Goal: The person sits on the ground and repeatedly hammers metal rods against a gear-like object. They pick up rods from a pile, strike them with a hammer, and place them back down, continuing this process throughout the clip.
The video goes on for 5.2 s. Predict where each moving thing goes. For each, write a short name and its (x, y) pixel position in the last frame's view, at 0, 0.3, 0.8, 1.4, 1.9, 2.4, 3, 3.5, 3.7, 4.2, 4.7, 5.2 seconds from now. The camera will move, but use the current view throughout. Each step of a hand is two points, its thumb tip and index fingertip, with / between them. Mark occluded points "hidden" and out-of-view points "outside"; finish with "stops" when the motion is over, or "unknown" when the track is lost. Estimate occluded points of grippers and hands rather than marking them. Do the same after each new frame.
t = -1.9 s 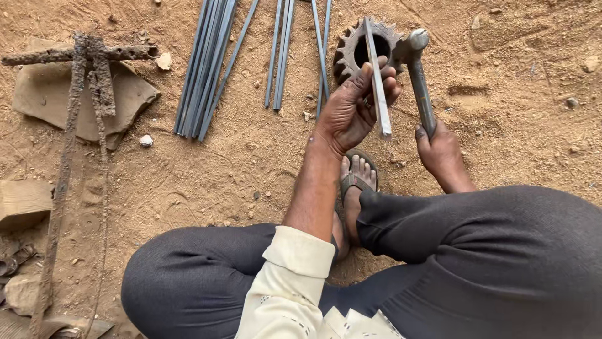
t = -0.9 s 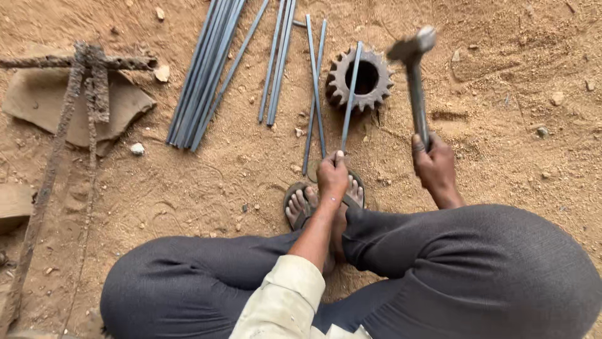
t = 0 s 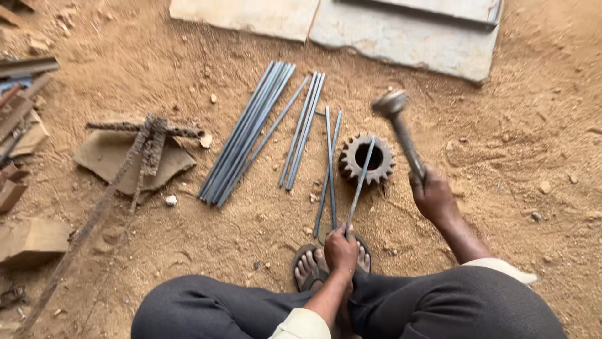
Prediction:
metal hammer: (402, 135) (448, 121) (413, 142) (396, 142) (398, 194) (402, 193) (405, 192) (405, 186) (407, 186) (406, 200) stops
square steel rod: (361, 184) (357, 185) (358, 183) (358, 182) (360, 200) (376, 184) (372, 189) (373, 171) (372, 170) (381, 189) (386, 175) (386, 175)
left hand: (350, 226)/(347, 224) (347, 224)/(343, 223) (343, 223)/(340, 221) (343, 223)/(341, 223) (356, 206)/(358, 215) (369, 180)/(382, 185) (371, 197)/(380, 199) (358, 207)/(368, 216) (358, 209)/(367, 218) (379, 194)/(384, 195) (378, 173)/(391, 181) (379, 173)/(388, 182)
right hand: (411, 172)/(417, 182) (438, 165)/(434, 177) (419, 178)/(418, 188) (405, 186)/(406, 189) (406, 225)/(413, 225) (406, 233)/(411, 240) (410, 231)/(414, 239) (416, 215)/(423, 224) (416, 225)/(422, 232) (412, 238)/(417, 244) stops

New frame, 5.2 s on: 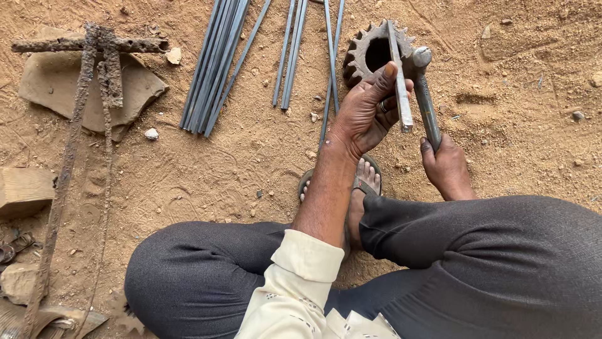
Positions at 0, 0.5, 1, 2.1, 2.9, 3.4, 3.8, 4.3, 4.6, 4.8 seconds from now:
metal hammer: (423, 96) (424, 99) (428, 91) (420, 99) (413, 103) (410, 104) (413, 106) (416, 105) (419, 95) (427, 94)
square steel rod: (399, 73) (385, 57) (376, 52) (339, 80) stops
square steel rod: (284, 49) (284, 49) (284, 49) (280, 25) (289, 6) (380, 90) (401, 146) (404, 119) (390, 88) (385, 53)
left hand: (388, 68)/(402, 78) (368, 113)/(365, 114) (360, 113)/(358, 114) (284, 82)/(276, 76) (288, 68)/(287, 73) (353, 135)/(349, 136) (383, 114)/(405, 111) (382, 95)/(411, 92) (378, 101)/(391, 105) (371, 93)/(378, 107)
right hand: (424, 143)/(430, 150) (429, 149)/(431, 157) (425, 142)/(428, 150) (422, 149)/(428, 155) (416, 151)/(424, 155) (413, 148)/(416, 153) (412, 151)/(416, 152) (411, 146)/(416, 153) (416, 148)/(420, 152) (427, 147)/(431, 150)

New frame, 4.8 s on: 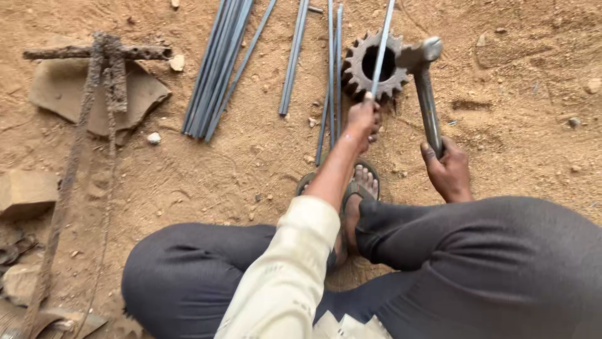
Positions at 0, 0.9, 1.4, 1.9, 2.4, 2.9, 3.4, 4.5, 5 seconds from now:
metal hammer: (424, 94) (433, 81) (421, 100) (425, 103) (428, 91) (421, 97) (419, 75) (418, 106) (419, 113)
square steel rod: (382, 49) (384, 59) (388, 76) (398, 71) (398, 70) (386, 53) (372, 91) (406, 87) (400, 90)
left hand: (371, 95)/(378, 108) (356, 140)/(361, 156) (381, 94)/(397, 93) (386, 72)/(413, 71) (387, 75)/(407, 79) (373, 100)/(373, 110) (353, 152)/(354, 155) (400, 94)/(417, 98) (385, 90)/(414, 87)
right hand: (425, 145)/(430, 149) (436, 130)/(440, 139) (424, 143)/(427, 151) (421, 140)/(426, 149) (421, 139)/(426, 147) (425, 133)/(428, 145) (428, 122)/(431, 135) (416, 150)/(421, 160) (413, 149)/(420, 159)

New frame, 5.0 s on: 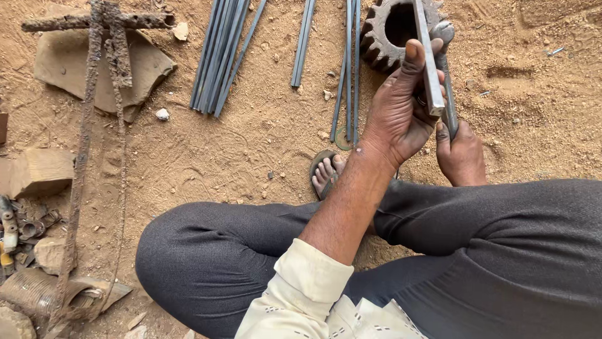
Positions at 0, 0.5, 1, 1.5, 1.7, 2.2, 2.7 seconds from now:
metal hammer: (448, 83) (448, 84) (459, 58) (467, 2) (449, 8) (440, 82) (445, 82)
square steel rod: (426, 55) (426, 60) (383, 70) (380, 72) (380, 78) (398, 68) (423, 48)
left hand: (408, 55)/(443, 51) (411, 59)/(440, 58) (357, 143)/(354, 146) (355, 149)/(351, 149) (356, 150)/(352, 150) (388, 118)/(395, 115) (414, 78)/(440, 78)
right hand: (440, 125)/(446, 135) (440, 128)/(446, 138) (464, 112)/(462, 125) (467, 68)/(470, 86) (456, 58)/(455, 78) (441, 130)/(442, 145) (440, 128)/(443, 143)

